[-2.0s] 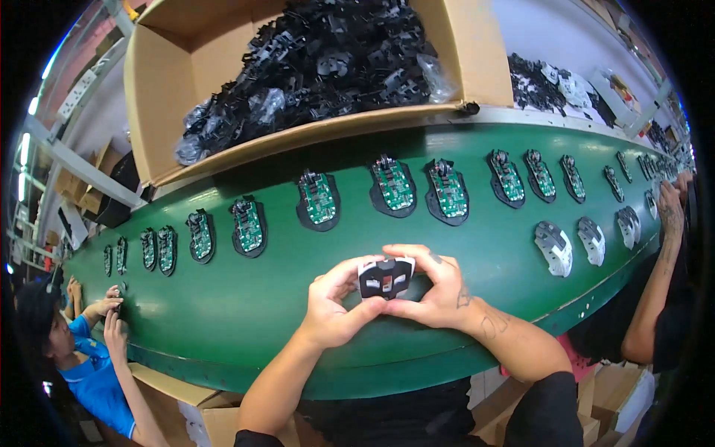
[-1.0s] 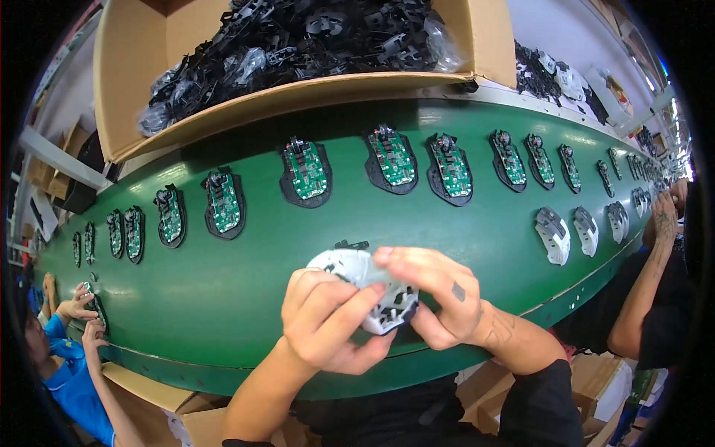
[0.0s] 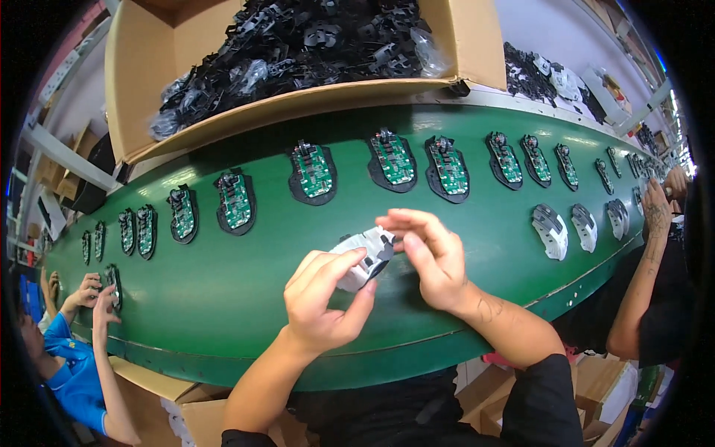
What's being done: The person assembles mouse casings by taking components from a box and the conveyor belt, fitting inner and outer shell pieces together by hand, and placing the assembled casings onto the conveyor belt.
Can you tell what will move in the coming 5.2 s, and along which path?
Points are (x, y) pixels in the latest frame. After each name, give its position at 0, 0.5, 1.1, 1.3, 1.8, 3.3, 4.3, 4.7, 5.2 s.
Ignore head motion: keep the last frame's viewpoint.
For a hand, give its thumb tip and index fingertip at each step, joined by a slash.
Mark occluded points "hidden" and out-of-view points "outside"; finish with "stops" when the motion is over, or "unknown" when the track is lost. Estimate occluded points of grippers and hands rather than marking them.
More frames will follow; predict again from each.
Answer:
white mouse shell with black buttons: (364, 257) (315, 251) (336, 256) (335, 267) (313, 268) (316, 274) (327, 276) (329, 274) (309, 292)
small black plastic clip: hidden hidden (391, 253) (390, 266) (362, 310) (347, 279) (339, 273) (337, 275) hidden
left hand: (364, 278)/(361, 249) (345, 267)/(347, 242) (354, 271)/(317, 213) (366, 282)/(325, 219) (360, 278)/(331, 243) (358, 297)/(355, 251) (335, 288)/(330, 245) (333, 287)/(326, 256) (324, 292)/(321, 268)
right hand: (395, 248)/(392, 209) (377, 259)/(370, 240) (400, 259)/(389, 246) (394, 272)/(388, 257) (385, 309)/(377, 300) (375, 278)/(378, 271) (354, 283)/(356, 247) (351, 280)/(356, 253) (341, 303)/(340, 271)

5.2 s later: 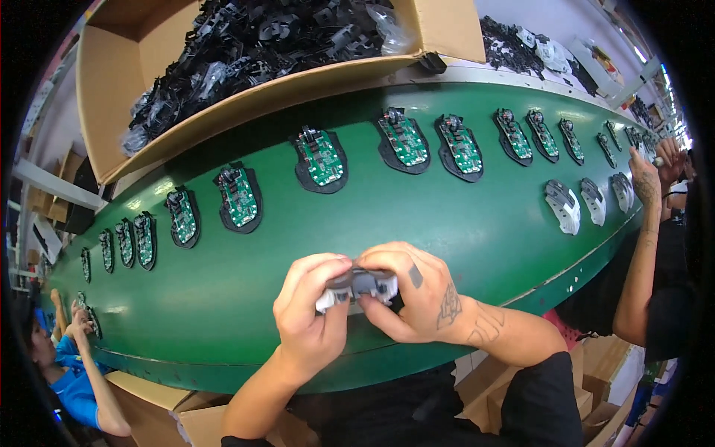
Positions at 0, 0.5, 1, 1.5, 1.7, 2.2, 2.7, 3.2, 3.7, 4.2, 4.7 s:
white mouse shell with black buttons: (357, 288) (362, 329) (315, 296) (485, 198) (497, 232) (498, 219) (505, 234) stops
left hand: (350, 284)/(347, 259) (347, 330)/(356, 325) (309, 280)/(310, 260) (352, 276)/(356, 270) (357, 291)/(361, 291) outside/(333, 429) (122, 332)/(159, 317) (118, 310)/(130, 304) (107, 322)/(113, 317) (87, 269)/(93, 267) (85, 303)/(88, 304)
right hand: (369, 294)/(368, 260) (377, 308)/(364, 292) (351, 310)/(321, 261) (486, 220)/(501, 192) (501, 241)/(520, 226) (498, 260)/(498, 250) (435, 247)/(425, 242) (286, 48)/(273, 43) (293, 37)/(273, 24) (297, 8)/outside (296, 6)/outside

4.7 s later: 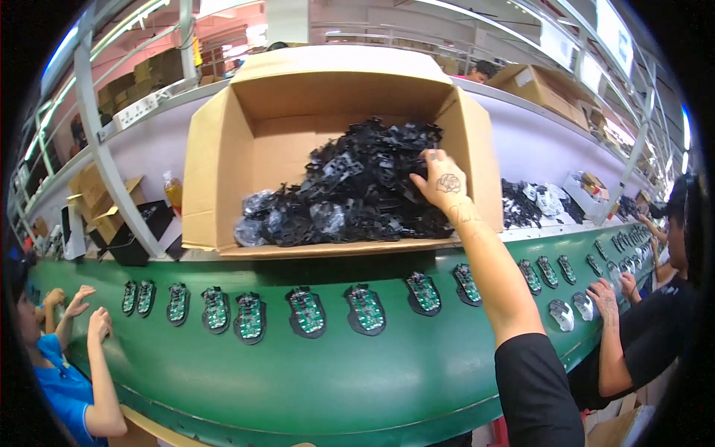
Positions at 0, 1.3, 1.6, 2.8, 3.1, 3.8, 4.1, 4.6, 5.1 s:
bunch of black button plates: (422, 168) (371, 361) (363, 368) (363, 365) (361, 366) (341, 367) (343, 369) (359, 371) (359, 386)
pair of white mouse shells: hidden hidden hidden hidden hidden hidden hidden outside (178, 352)
right hand: (414, 176)/(426, 156) (374, 385)/(369, 354) (366, 396)/(361, 358) (361, 404)/(358, 367) (358, 405)/(355, 368) (339, 409)/(339, 373) (342, 409)/(342, 374) (358, 403)/(354, 370) (350, 414)/(343, 389)

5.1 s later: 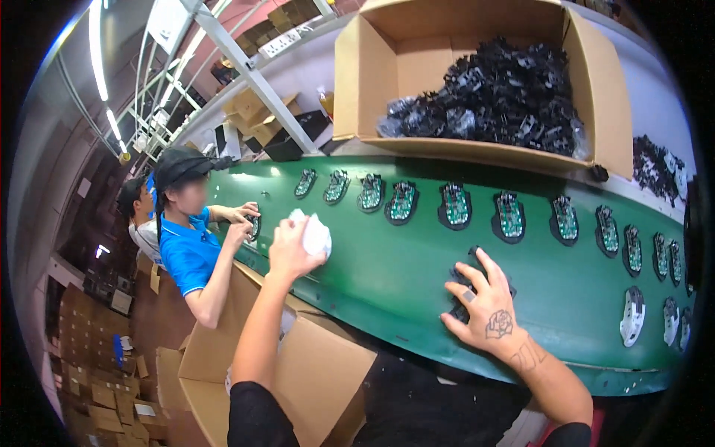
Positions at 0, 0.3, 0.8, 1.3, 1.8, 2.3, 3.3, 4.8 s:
bunch of black button plates: (469, 288) (477, 279) (470, 272) (472, 279) (476, 268) (473, 269) (493, 275) (493, 275)
white mouse shell: hidden hidden (320, 207) (447, 205) (446, 225) (454, 234) (474, 251) (462, 255)
black mouse button plate: hidden hidden hidden hidden hidden (489, 270) (507, 249) (473, 254)
left hand: (321, 254)/(303, 217) (331, 251)/(314, 211) (333, 212)/(306, 193) (455, 215)/(437, 189) (454, 233)/(448, 220) (438, 224)/(449, 211) (461, 273)/(475, 225) (454, 277)/(465, 254)
right hand: (451, 316)/(454, 286) (470, 297)/(479, 264) (464, 304)/(460, 258) (469, 312)/(471, 254) (485, 298)/(505, 231) (493, 290)/(500, 244) (501, 266)/(523, 234) (465, 286)/(481, 237)

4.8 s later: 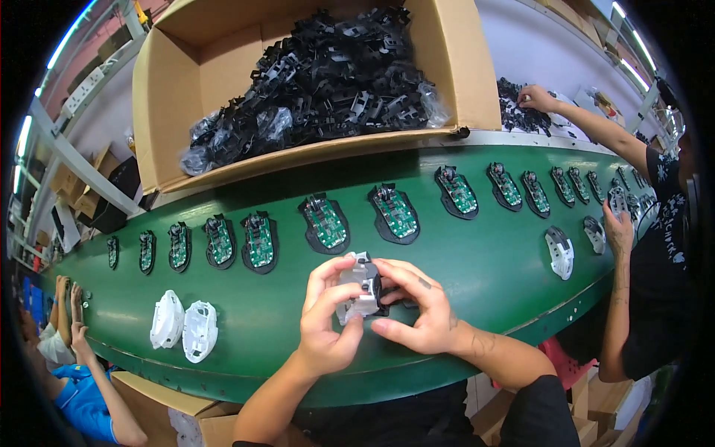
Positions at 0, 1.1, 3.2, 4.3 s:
white mouse shell: (356, 291) (373, 313) (292, 282) (330, 313)
black mouse button plate: (370, 284) (374, 311) (282, 273) (334, 313)
left hand: (357, 315)/(362, 290) (372, 332)/(357, 296) (251, 270)/(265, 258) (327, 308)/(329, 297)
right hand: (377, 323)/(373, 262) (364, 336)/(384, 294) (337, 287)/(330, 260) (344, 325)/(339, 301)

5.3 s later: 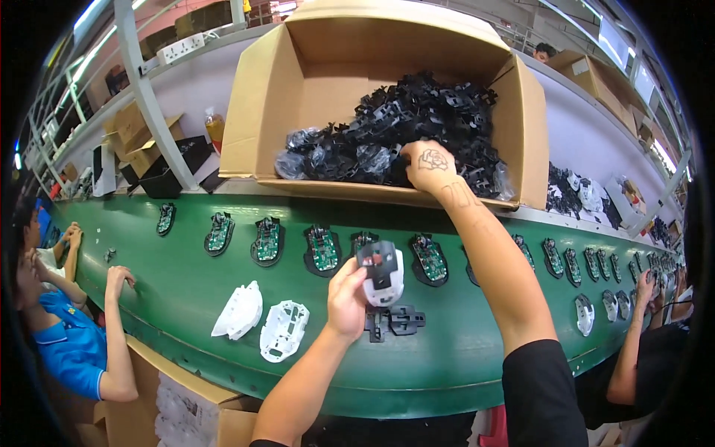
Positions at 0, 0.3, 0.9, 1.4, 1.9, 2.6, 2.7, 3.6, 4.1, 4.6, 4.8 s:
white mouse shell: (382, 277) (373, 263) (368, 282) (390, 307) (417, 331) (414, 341) (414, 340) (408, 334) stops
black mouse button plate: (378, 263) (368, 247) (365, 265) (384, 273) hidden hidden hidden hidden hidden hidden hidden
small black plastic clip: hidden hidden (447, 146) (438, 276) (451, 322) (420, 326) (419, 325) (410, 327) stops
left hand: (356, 270)/(374, 252) (368, 261)/(368, 247) (353, 267)/(356, 238) (391, 307)/(375, 261) (416, 340)/(415, 301) (415, 347)/(420, 315) (416, 346)/(419, 314) (408, 346)/(411, 308) stops
right hand: (412, 155)/(403, 144) (430, 163)/(420, 151) (444, 146)/(443, 147) (444, 270)/(444, 267) (451, 325)/(460, 314) (431, 335)/(433, 326) (434, 330)/(436, 320) (428, 335)/(427, 323) (425, 337)/(436, 326) (425, 334)/(433, 330) (421, 338)/(429, 332)

